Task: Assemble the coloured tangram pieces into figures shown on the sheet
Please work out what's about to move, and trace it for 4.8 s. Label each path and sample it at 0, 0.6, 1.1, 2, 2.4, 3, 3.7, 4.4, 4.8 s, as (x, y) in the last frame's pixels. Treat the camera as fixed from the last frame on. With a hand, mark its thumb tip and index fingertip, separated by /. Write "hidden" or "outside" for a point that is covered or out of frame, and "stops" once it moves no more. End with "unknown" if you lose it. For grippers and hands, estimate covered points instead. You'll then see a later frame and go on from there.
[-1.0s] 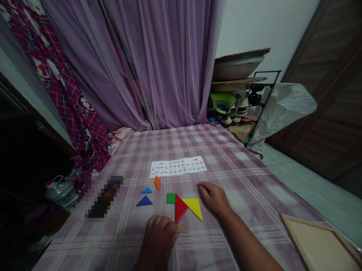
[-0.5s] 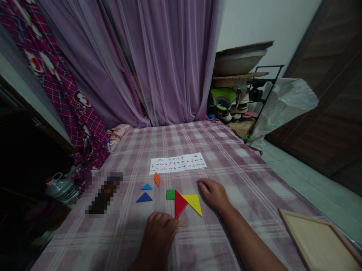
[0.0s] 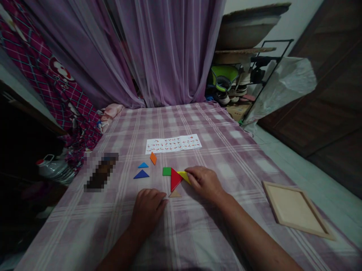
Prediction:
dark blue triangle: (141, 175) (141, 175) (141, 175) (141, 175) (141, 175) (141, 175) (141, 175) (148, 172) (149, 172)
left hand: (165, 199)/(166, 197) (171, 199)/(171, 202) (172, 206)/(175, 203) (171, 204)/(174, 198) (170, 205)/(174, 198) (169, 205)/(174, 199) (139, 178)/(138, 173) (146, 177)/(146, 170) (148, 175)/(148, 170)
right hand: (189, 175)/(184, 174) (177, 200)/(177, 199) (183, 205)/(180, 195) (178, 201)/(179, 197) (181, 201)/(176, 198) (180, 201)/(176, 195) (202, 185)/(199, 180) (201, 186)/(196, 183) (201, 186)/(195, 184)

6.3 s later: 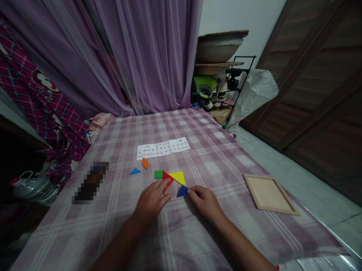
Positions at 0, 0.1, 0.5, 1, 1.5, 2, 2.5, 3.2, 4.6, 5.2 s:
dark blue triangle: (183, 191) (182, 192) (179, 200) (177, 196) (175, 189) (174, 187) (173, 187) (174, 185) (180, 202) (179, 200)
left hand: (171, 193)/(171, 181) (165, 192)/(168, 185) (162, 193)/(165, 187) stops
right hand: (188, 190)/(185, 196) (188, 190)/(186, 196) (184, 193)/(184, 198) (180, 208)/(180, 198) (178, 196)/(177, 191) (177, 194)/(176, 189) (178, 195)/(175, 190) (178, 196)/(170, 189) (189, 202)/(180, 196) (189, 202)/(186, 197)

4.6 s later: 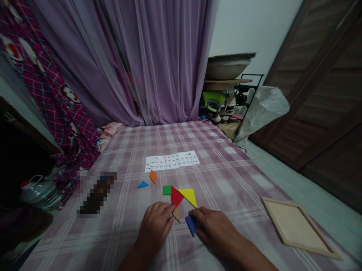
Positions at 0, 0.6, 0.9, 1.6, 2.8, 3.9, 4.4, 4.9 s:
dark blue triangle: (191, 224) (190, 222) (186, 223) (186, 207) (184, 203) stops
right hand: (200, 226)/(190, 217) (200, 226)/(197, 219) (194, 226)/(186, 215) (193, 212)/(190, 208) (193, 206)/(189, 204) stops

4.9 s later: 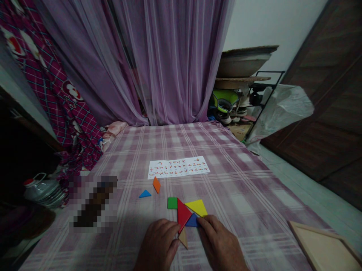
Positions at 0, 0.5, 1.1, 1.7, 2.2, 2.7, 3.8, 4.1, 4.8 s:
small tan wooden triangle: (183, 237) (183, 237) (184, 239) (188, 251) (191, 270) stops
dark blue triangle: (192, 221) (192, 221) (192, 222) (188, 228) (187, 229) (191, 242) (197, 233) (196, 231) (191, 236)
left hand: (177, 237)/(181, 227) (175, 238)/(181, 228) (176, 240)/(179, 233) (180, 251)/(188, 246) (178, 246)/(180, 235) (180, 247)/(184, 243) (187, 259)/(190, 256) (183, 259)/(196, 255) (171, 248)/(184, 244)
right hand: (204, 228)/(197, 220) (203, 226)/(197, 219) (201, 229)/(196, 221) (198, 234)/(192, 227) (195, 231)/(192, 226) (202, 244)/(188, 230) (205, 244)/(198, 229) (196, 242)/(198, 225) (205, 242)/(190, 227)

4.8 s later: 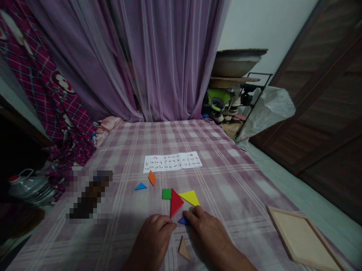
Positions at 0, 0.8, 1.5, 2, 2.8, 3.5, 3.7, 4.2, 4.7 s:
dark blue triangle: (184, 221) (178, 217) stops
left hand: (166, 231)/(178, 226) (164, 227)/(172, 223) (167, 223)/(170, 219) (169, 219)/(169, 218) (169, 218)/(170, 215) (168, 218)/(170, 216) (168, 219)/(170, 216) (168, 218)/(171, 216) (165, 221)/(168, 220)
right hand: (196, 225)/(183, 213) (191, 221)/(181, 216) (186, 220)/(182, 216) (186, 219)/(182, 214) (194, 202)/(190, 193) (189, 203)/(184, 191) (189, 205)/(183, 193) (188, 206)/(184, 192) (202, 206)/(198, 195)

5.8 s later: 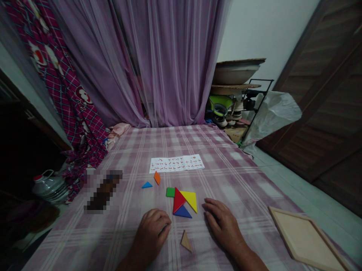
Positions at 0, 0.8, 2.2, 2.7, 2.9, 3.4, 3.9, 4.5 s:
small tan wooden triangle: (186, 241) (186, 241) (185, 241) (183, 237) (175, 223) (160, 188) (159, 189) (159, 196)
left hand: (166, 224)/(170, 226) (177, 239)/(177, 230) (182, 249)/(185, 232) (181, 245)/(182, 233) (170, 228)/(173, 221) (159, 192)/(158, 190) (158, 191)/(157, 191) (157, 199)/(153, 199)

